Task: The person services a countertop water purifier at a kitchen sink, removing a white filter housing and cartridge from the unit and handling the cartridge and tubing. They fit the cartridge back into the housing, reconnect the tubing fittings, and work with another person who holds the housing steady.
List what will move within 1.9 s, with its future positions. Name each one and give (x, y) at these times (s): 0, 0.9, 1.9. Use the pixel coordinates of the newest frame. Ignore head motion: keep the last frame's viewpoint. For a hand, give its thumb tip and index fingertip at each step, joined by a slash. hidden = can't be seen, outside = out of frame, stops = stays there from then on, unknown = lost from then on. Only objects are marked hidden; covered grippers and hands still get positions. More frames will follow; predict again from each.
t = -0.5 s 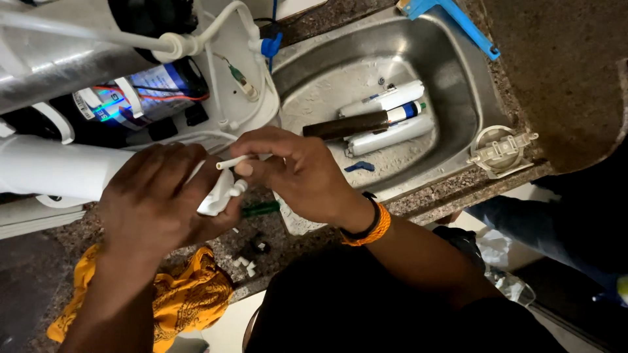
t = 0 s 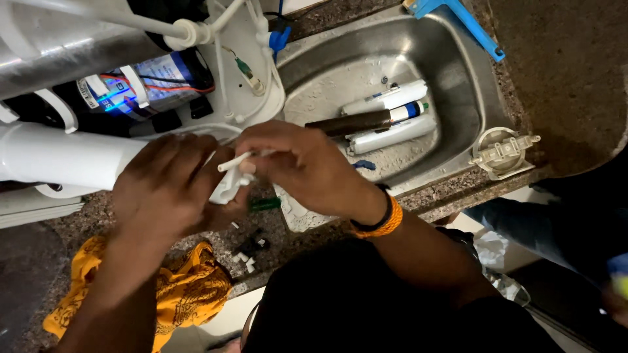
white cylindrical filter housing: (103, 164) (84, 156) (78, 173)
thin white flexible tube: (221, 126) (232, 116) (215, 126)
left hand: (242, 180)/(219, 158) (229, 186)/(202, 157) (233, 191)/(208, 161)
right hand: (251, 168)/(236, 151) (269, 173)/(252, 164) (266, 176)/(253, 165)

